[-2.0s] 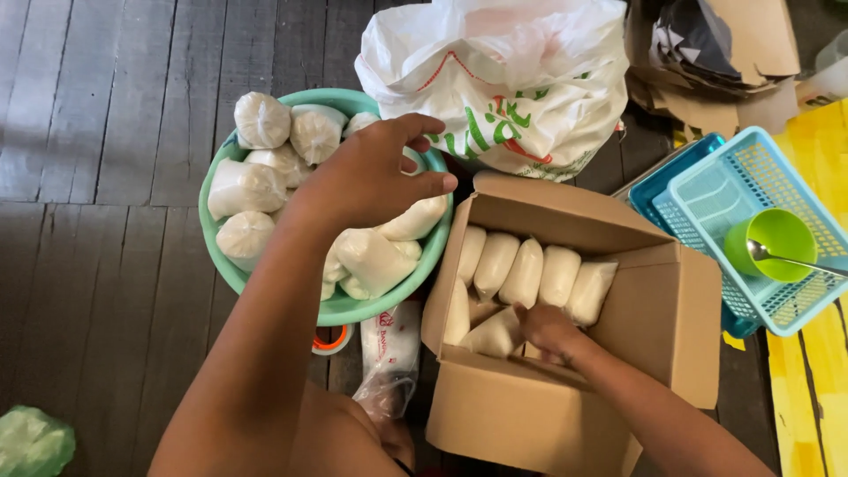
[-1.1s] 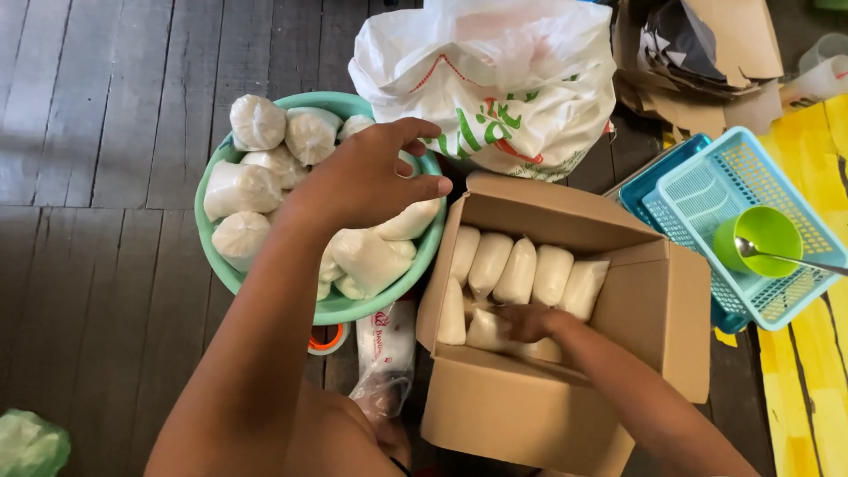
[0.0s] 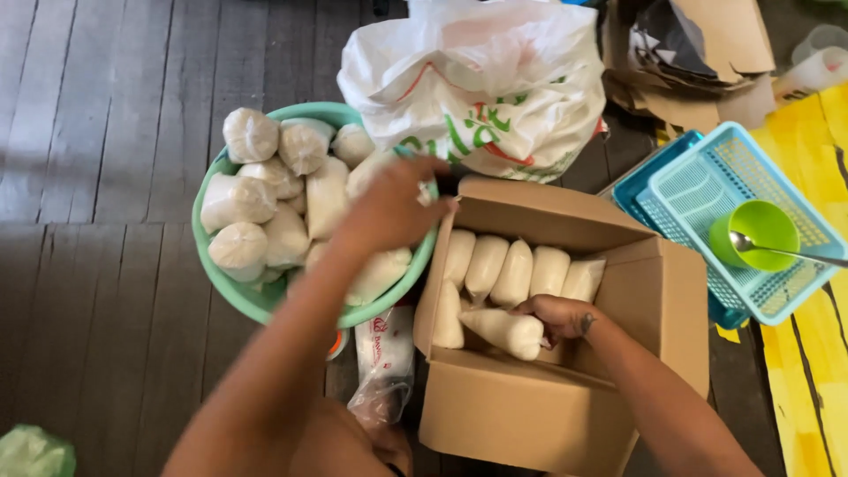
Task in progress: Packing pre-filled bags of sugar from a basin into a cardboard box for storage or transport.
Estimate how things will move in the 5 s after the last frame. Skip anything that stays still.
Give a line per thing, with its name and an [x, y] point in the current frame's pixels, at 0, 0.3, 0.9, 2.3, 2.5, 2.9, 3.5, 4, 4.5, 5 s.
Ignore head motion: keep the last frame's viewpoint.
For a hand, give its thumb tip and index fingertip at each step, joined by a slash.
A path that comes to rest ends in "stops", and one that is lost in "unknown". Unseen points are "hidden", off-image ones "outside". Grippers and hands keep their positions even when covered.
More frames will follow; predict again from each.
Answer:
small white sugar bag: [505, 331] [511, 340] [515, 347] [498, 333] [487, 330] [487, 324] stops
small white sugar bag: [401, 219] [401, 219] [401, 219] [401, 219] [401, 219] [401, 219] [401, 219] [414, 204] [398, 202] [572, 237]
left hand: [460, 204]/[441, 186] [500, 266]/[489, 254] [492, 275]/[477, 246] [476, 272]/[474, 247] [477, 282]/[474, 265] [486, 284]/[476, 264] [473, 289]/[471, 282] [404, 226]/[415, 183] [401, 228]/[395, 181] [556, 237]/[550, 160]
right hand: [510, 314]/[517, 335] [516, 322]/[528, 336] [509, 327]/[517, 330] [508, 318]/[517, 340] [496, 316]/[485, 326] [481, 339]/[490, 337] [482, 345]/[496, 332] [541, 308]/[545, 277] [549, 307]/[545, 266] [543, 294]/[567, 201]

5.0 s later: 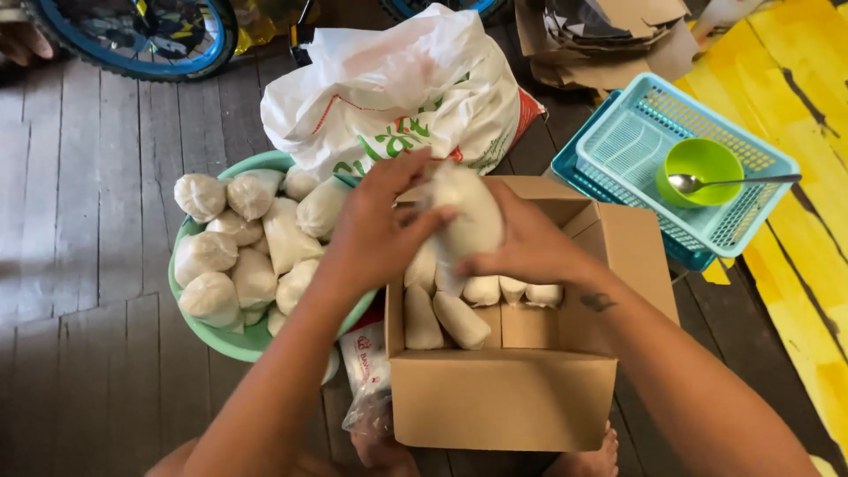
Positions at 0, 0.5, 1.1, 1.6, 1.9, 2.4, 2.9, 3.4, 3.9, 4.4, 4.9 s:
small white sugar bag: [464, 215] [501, 307] [510, 323] stops
small white sugar bag: [305, 286] [336, 285] [307, 266] [493, 229] [531, 288] [551, 325] [551, 308] [566, 314] [564, 328] [568, 323] [556, 314]
left hand: [447, 218]/[423, 151] [325, 313]/[325, 255] [297, 294]/[288, 238] [476, 272]/[493, 170] [360, 275]/[352, 208] [394, 314]/[390, 274] [548, 244]/[542, 241] [536, 235]/[535, 241] [549, 272]/[552, 264] [549, 295]/[557, 250] [550, 285]/[554, 241]
right hand: [453, 272]/[468, 184] [515, 340]/[511, 295] [503, 321]/[511, 281] [482, 286]/[478, 175] [531, 317]/[530, 263] [544, 335]/[540, 297] [535, 306]/[539, 293] [536, 307]/[542, 296] [530, 313]/[524, 305] [526, 316]/[534, 310] [528, 305]/[529, 308]

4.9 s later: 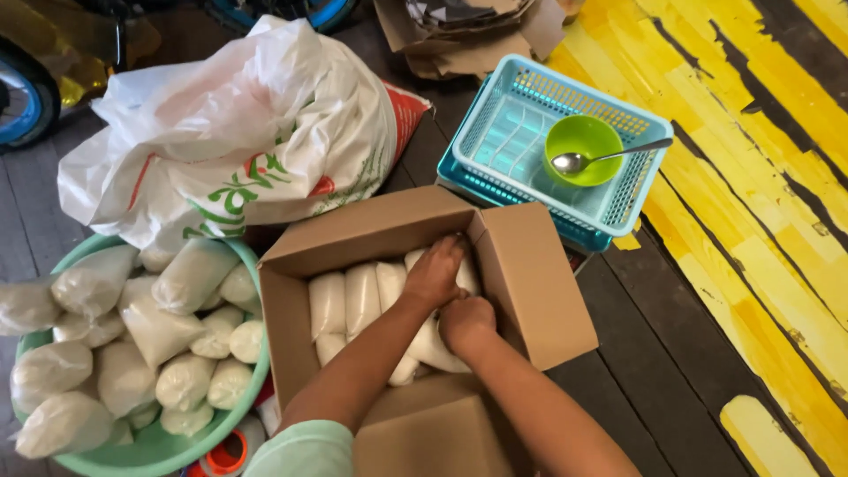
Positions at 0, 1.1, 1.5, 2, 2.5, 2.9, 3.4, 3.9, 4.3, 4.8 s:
small white sugar bag: [435, 347] [435, 347] [435, 347] [429, 352] [406, 361] [416, 362] stops
small white sugar bag: [474, 331] [437, 360] stops
small white sugar bag: [195, 274] [195, 274] [195, 274] [195, 274] [195, 274] [195, 274] [199, 265] [106, 351] [61, 379] [65, 381]
left hand: [466, 298]/[461, 251] [299, 418]/[303, 369] [224, 438]/[236, 378] [203, 452]/[216, 396] [201, 448]/[212, 385] [151, 336]/[119, 325] [208, 289]/[173, 259] [114, 388]/[69, 334] [70, 414]/[18, 364] [68, 421]/[22, 366]
right hand: [454, 318]/[458, 320] [368, 321]/[378, 280] [329, 337]/[342, 301] [419, 316]/[423, 322] [391, 386]/[385, 369] [400, 330]/[396, 326] [404, 295]/[399, 287] [444, 276]/[453, 264] [406, 311]/[395, 291] [323, 325]/[319, 305]

